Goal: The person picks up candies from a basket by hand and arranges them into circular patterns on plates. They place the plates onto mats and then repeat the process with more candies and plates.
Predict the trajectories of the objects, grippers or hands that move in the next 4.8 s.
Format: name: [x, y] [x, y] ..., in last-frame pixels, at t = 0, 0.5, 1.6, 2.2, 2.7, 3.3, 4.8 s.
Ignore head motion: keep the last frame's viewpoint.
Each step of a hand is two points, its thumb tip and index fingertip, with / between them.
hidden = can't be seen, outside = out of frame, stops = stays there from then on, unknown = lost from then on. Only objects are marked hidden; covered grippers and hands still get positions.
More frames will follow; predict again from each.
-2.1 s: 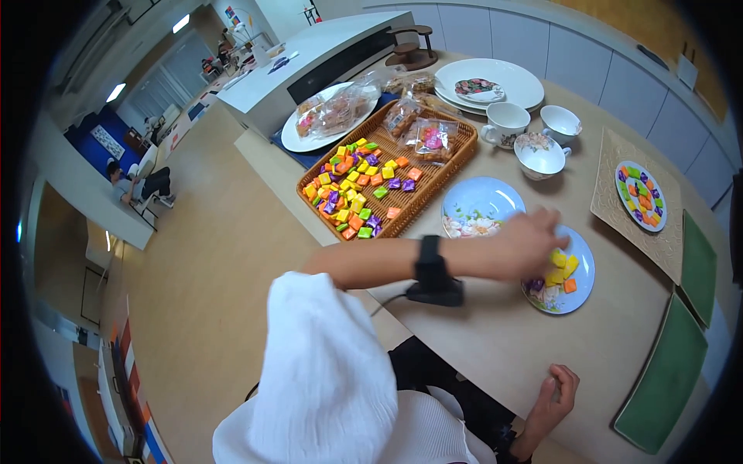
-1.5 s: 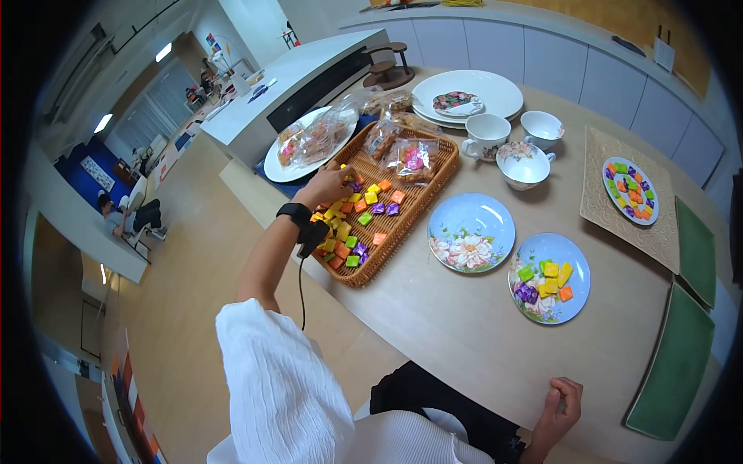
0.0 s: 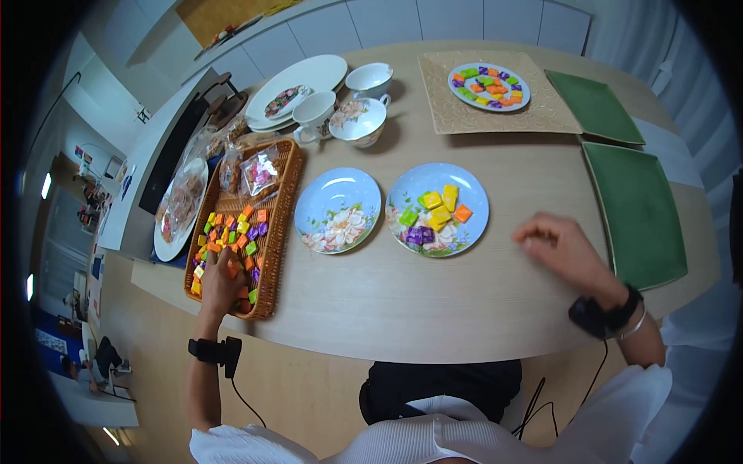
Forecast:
blue floral plate: [438, 210] [438, 210] [455, 257] stops
orange wrapped candy: [462, 213] [462, 213] [462, 213] [475, 273] [477, 293] [463, 297] [463, 297]
left hand: [239, 272]/[233, 258] [220, 214]/[226, 208] [443, 287]/[454, 266] [419, 298]/[430, 279] [427, 302]/[435, 288] [424, 306]/[439, 285] [430, 317]/[440, 287]
right hand: [528, 246]/[518, 242] [486, 194]/[482, 171] [511, 250]/[504, 241] [483, 293]/[477, 284] [488, 288]/[484, 283] [474, 282]/[464, 273] [468, 303]/[465, 283]

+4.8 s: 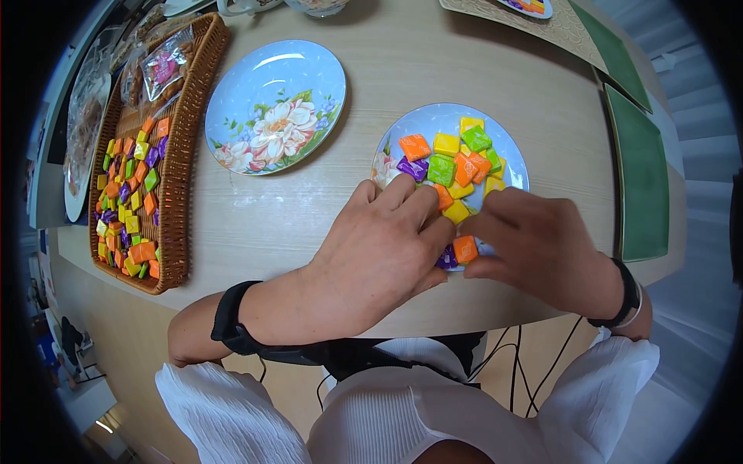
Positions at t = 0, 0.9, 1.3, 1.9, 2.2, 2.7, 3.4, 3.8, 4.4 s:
blue floral plate: [450, 186] [450, 186] [450, 186] [450, 186] [450, 186] [450, 186] [458, 212] [448, 223] [448, 223]
yellow wrapped candy: [495, 186] [495, 194] [500, 193] [516, 220] [514, 226] [431, 291] stops
green wrapped candy: hidden hidden hidden hidden hidden hidden [493, 227] [479, 252] [471, 267]
left hand: [424, 279]/[443, 236] [432, 254]/[450, 225] [433, 228]/[458, 207] [426, 222]/[447, 201] [425, 227]/[454, 202] [410, 237]/[432, 218] [404, 176]/[438, 160] [411, 247]/[444, 229] [404, 300]/[429, 269]
right hand: [483, 263]/[487, 235] [530, 212]/[513, 197] [531, 214]/[506, 203] [526, 224]/[502, 210] [528, 225]/[507, 212] [545, 178]/[536, 156] [530, 263]/[532, 224] [495, 264]/[486, 261] [476, 303]/[468, 289]

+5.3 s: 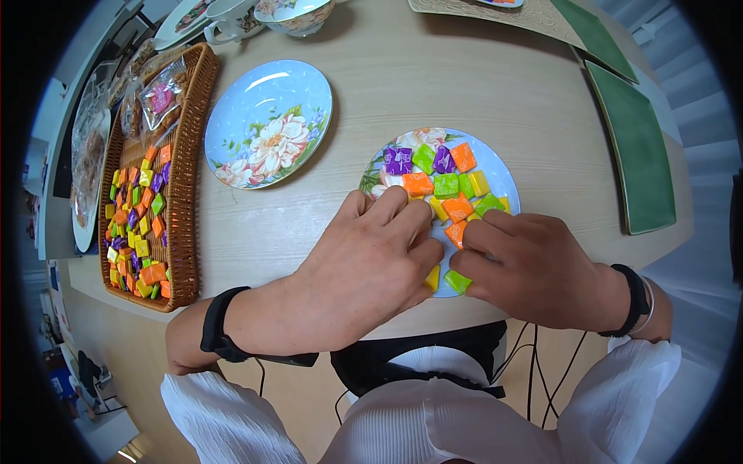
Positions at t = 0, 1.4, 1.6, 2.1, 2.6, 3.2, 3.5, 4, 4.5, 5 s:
blue floral plate: [439, 211] [439, 211] [439, 211] [439, 211] [439, 211] [439, 211] [439, 211] [438, 189] [436, 198] [436, 198]
yellow wrapped candy: hidden hidden [489, 262] [482, 273] [457, 261] stops
orange wrapped candy: [456, 232] [456, 232] [456, 232] [456, 232] [459, 209] [479, 244] [476, 245] [460, 270] stops
yellow wrapped candy: hidden hidden hidden hidden hidden hidden hidden [503, 204] [503, 204] [484, 254]
left hand: [413, 295]/[417, 260] [441, 298]/[444, 258] [442, 300]/[444, 259] [440, 306]/[450, 258] [429, 283]/[435, 252] [412, 278]/[432, 242] [431, 286]/[451, 244] [452, 273]/[463, 232] [434, 288]/[456, 254] [443, 288]/[451, 253]
right hand: [480, 281]/[479, 266] [514, 260]/[501, 250] [514, 266]/[503, 255] [504, 277]/[498, 265] [492, 240]/[489, 227] [499, 240]/[495, 230] [503, 245]/[496, 233] [497, 151]/[488, 122] [520, 176]/[513, 151] [511, 256]/[503, 248]

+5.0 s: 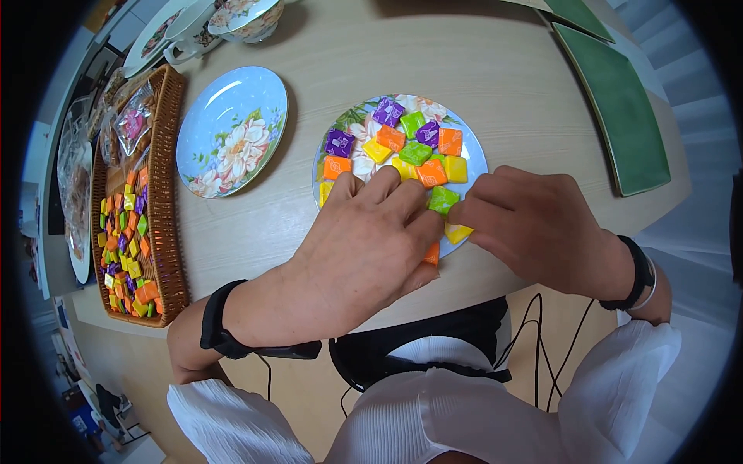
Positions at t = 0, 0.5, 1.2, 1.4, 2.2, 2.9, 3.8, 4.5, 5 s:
yellow wrapped candy: [457, 232] [447, 243] [451, 237] stops
green wrapped candy: [442, 201] [442, 201] [470, 223] [468, 221] [472, 215] [472, 215] hidden [391, 260] [388, 258]
yellow wrapped candy: hidden hidden [445, 205] [445, 205] [445, 205] [445, 205] [405, 241] [413, 261] [414, 266]
left hand: [418, 272]/[421, 235] [415, 268]/[412, 231] [416, 268]/[420, 228] [415, 265]/[423, 223] [386, 212]/[399, 171] [351, 161]/[373, 134] [306, 299]/[337, 268] [373, 271]/[381, 237] [367, 278]/[382, 230]
right hand: [489, 232]/[477, 224] [486, 239]/[471, 233] [500, 222]/[489, 213] [501, 219]/[481, 207] [494, 144]/[479, 129] [506, 212]/[510, 207] [417, 255]/[411, 236] [437, 264]/[441, 258] [434, 266]/[439, 261]

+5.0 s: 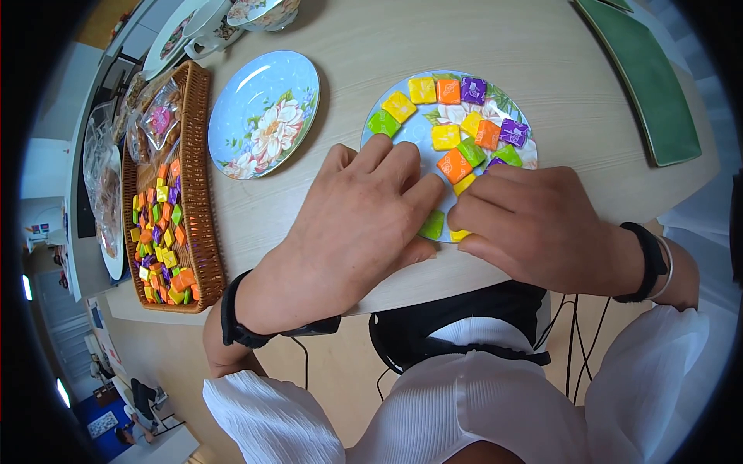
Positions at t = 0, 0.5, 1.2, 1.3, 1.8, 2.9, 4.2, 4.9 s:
yellow wrapped candy: [464, 183] [464, 183] [472, 183] [473, 185] [501, 189] [494, 217] [447, 229] [447, 229]
orange wrapped candy: hidden hidden hidden hidden hidden [512, 203] [463, 230] [463, 230]
left hand: [411, 249]/[424, 198] [385, 234]/[412, 200] [387, 229]/[410, 193] [377, 223]/[404, 186] [372, 208]/[398, 171] [475, 233]/[458, 208] [353, 119]/[368, 98] [376, 76]/[402, 45]
right hand: [479, 232]/[484, 226] [489, 230]/[490, 225] [490, 206]/[469, 191] [489, 208]/[473, 194] [512, 199]/[511, 183] [536, 203]/[534, 193] [517, 171]/[501, 151] [552, 136]/[561, 139]

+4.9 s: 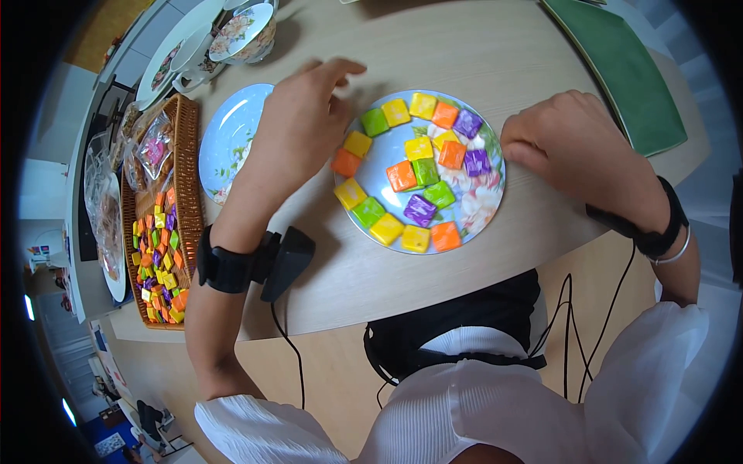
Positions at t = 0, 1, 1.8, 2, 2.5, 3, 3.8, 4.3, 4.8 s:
purple wrapped candy: [477, 162] [489, 189] [453, 243] [457, 237] stops
green wrapped candy: [439, 195] [439, 195] [439, 195] [439, 195] [463, 205] [482, 214] [480, 214] [452, 221] [452, 221]
purple wrapped candy: [420, 210] [420, 210] [420, 210] [440, 200] [493, 173] [501, 176] [491, 195] [479, 200] [479, 200]
orange wrapped candy: [452, 154] [452, 154] [452, 154] [452, 154] [452, 154] [452, 154] [452, 154] [454, 172] [482, 186]
left hand: [340, 105]/[362, 72] [399, 223]/[394, 204] [397, 217]/[400, 200] [408, 220]/[405, 201] [419, 219]/[441, 191] [447, 212]/[457, 196] [452, 256]/[480, 232] [448, 266]/[472, 243] [396, 221]/[417, 197]
right hand: [513, 143]/[524, 145] [508, 182]/[496, 175] [472, 242]/[464, 227] [460, 227]/[458, 210] [504, 178]/[488, 160] [513, 184]/[511, 169] [513, 190]/[501, 186] [477, 170]/[461, 153] [510, 183]/[504, 171]

